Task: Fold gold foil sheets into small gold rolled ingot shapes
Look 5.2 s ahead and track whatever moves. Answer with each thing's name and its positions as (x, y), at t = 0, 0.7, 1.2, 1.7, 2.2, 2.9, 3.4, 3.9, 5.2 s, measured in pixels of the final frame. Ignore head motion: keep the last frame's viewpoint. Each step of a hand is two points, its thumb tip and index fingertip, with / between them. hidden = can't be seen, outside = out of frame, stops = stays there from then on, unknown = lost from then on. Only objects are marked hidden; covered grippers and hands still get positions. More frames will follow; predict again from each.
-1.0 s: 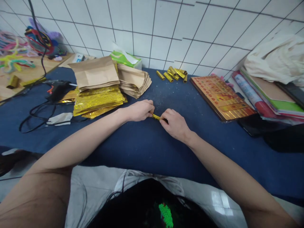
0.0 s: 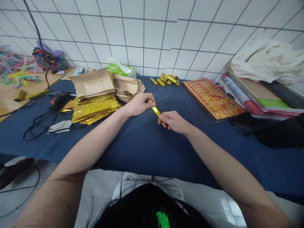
folded gold foil strip: (155, 110) (153, 112) (158, 118) (156, 108) (161, 121) (165, 115) (164, 112) (152, 110) (154, 113)
left hand: (156, 105)/(154, 106) (159, 101)/(154, 106) (166, 112)/(158, 116) (158, 102)/(152, 107) (169, 117)/(167, 123) (166, 115)/(164, 123) (163, 109)/(159, 117) (154, 96)/(149, 105) (158, 104)/(150, 112)
right hand: (158, 116)/(160, 125) (155, 117)/(156, 127) (153, 117)/(157, 129) (160, 112)/(166, 123) (165, 109)/(171, 120) (166, 106)/(171, 119) (169, 104)/(173, 118) (158, 116)/(162, 128) (156, 119)/(160, 127)

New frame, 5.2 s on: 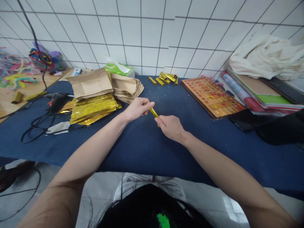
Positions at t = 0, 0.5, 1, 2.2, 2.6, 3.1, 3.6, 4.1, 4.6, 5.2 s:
folded gold foil strip: (153, 112) (155, 113) (157, 119) (156, 116) (158, 117) (154, 113) (162, 124) (156, 113) stops
left hand: (157, 103)/(149, 111) (154, 108)/(150, 114) (161, 115)/(154, 122) (155, 114)/(151, 119) (157, 112)/(152, 118) (152, 104)/(148, 114) (158, 117)/(155, 122) (153, 107)/(150, 113) (154, 109)/(148, 115) (156, 110)/(153, 116)
right hand: (155, 118)/(159, 126) (157, 116)/(162, 120) (154, 118)/(159, 127) (156, 116)/(160, 122) (157, 116)/(162, 125) (159, 117)/(163, 122) (156, 117)/(161, 125) (159, 115)/(163, 124) stops

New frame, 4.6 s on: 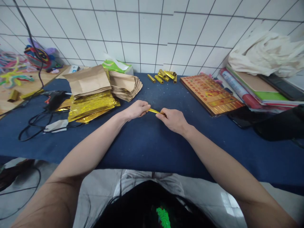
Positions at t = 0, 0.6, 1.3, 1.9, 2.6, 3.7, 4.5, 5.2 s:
folded gold foil strip: (154, 111) (155, 110) (155, 110) (160, 124) (156, 109) (157, 106) (158, 113) (156, 106)
left hand: (153, 106)/(147, 112) (154, 107)/(152, 113) (151, 108)/(149, 112) (169, 119)/(163, 127) (154, 103)/(150, 110) (154, 101)/(150, 105) (156, 111)/(154, 114) (149, 101)/(149, 108)
right hand: (157, 114)/(162, 119) (157, 113)/(160, 120) (160, 110)/(166, 118) (159, 110)/(167, 119) (160, 106)/(165, 118) (163, 105)/(166, 116) (158, 113)/(161, 121) (162, 109)/(164, 112)

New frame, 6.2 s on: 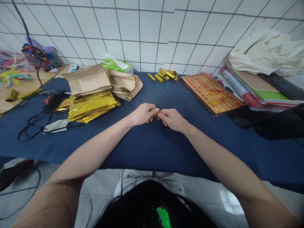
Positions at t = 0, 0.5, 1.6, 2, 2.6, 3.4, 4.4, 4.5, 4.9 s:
folded gold foil strip: (159, 114) (159, 111) (158, 113) (157, 110) (158, 109) (156, 111) (155, 101) (155, 98) (158, 101)
left hand: (159, 110)/(155, 117) (157, 105)/(153, 113) (158, 113)/(156, 119) (155, 109)/(152, 114) (155, 107)/(155, 112) (157, 108)/(156, 111) (152, 103)/(149, 100) (151, 102)/(148, 101) (154, 106)/(152, 107)
right hand: (157, 114)/(160, 121) (159, 111)/(163, 119) (158, 114)/(161, 120) (161, 109)/(166, 118) (163, 104)/(165, 111) (164, 105)/(166, 110) (161, 107)/(165, 102) (161, 107)/(167, 103) (167, 104)/(170, 100)

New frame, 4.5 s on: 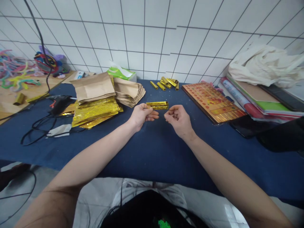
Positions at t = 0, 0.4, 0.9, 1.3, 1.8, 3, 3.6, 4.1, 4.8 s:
folded gold foil strip: (157, 106) (161, 109) (164, 111) (163, 116) (163, 120) (159, 124) (162, 124) (166, 122) (166, 122)
left hand: (154, 109)/(150, 109) (156, 114)/(155, 114) (157, 110)/(153, 109) (161, 118)/(163, 115) (161, 119)/(163, 119) (158, 119)/(161, 119) (161, 120)/(165, 118) (159, 126)/(170, 116) (161, 126)/(169, 116)
right hand: (164, 115)/(169, 111) (169, 112)/(172, 108) (171, 110)/(170, 112) (171, 111)/(170, 114) (168, 114)/(170, 117) (162, 119)/(165, 122) (164, 115)/(166, 112) (168, 115)/(167, 114) (167, 112)/(167, 112)

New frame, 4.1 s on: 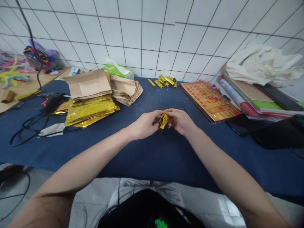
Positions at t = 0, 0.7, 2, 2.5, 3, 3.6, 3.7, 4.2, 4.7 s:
folded gold foil strip: (163, 121) (163, 121) (159, 116) (160, 113) (163, 111) (164, 112) (163, 113) (163, 115) (159, 117)
left hand: (157, 124)/(167, 114) (158, 124)/(166, 114) (157, 122)/(163, 112) (156, 122)/(164, 115) (158, 122)/(165, 107) (155, 120)/(163, 110) (155, 120)/(164, 111) (162, 118)/(163, 113) (160, 116)/(160, 114)
right hand: (166, 114)/(164, 113) (164, 111)/(165, 111) (158, 122)/(157, 107) (157, 120)/(162, 102) (160, 116)/(167, 100) (167, 110)/(169, 105) (167, 109)/(169, 105) (168, 109)/(169, 110) (165, 115)/(164, 114)

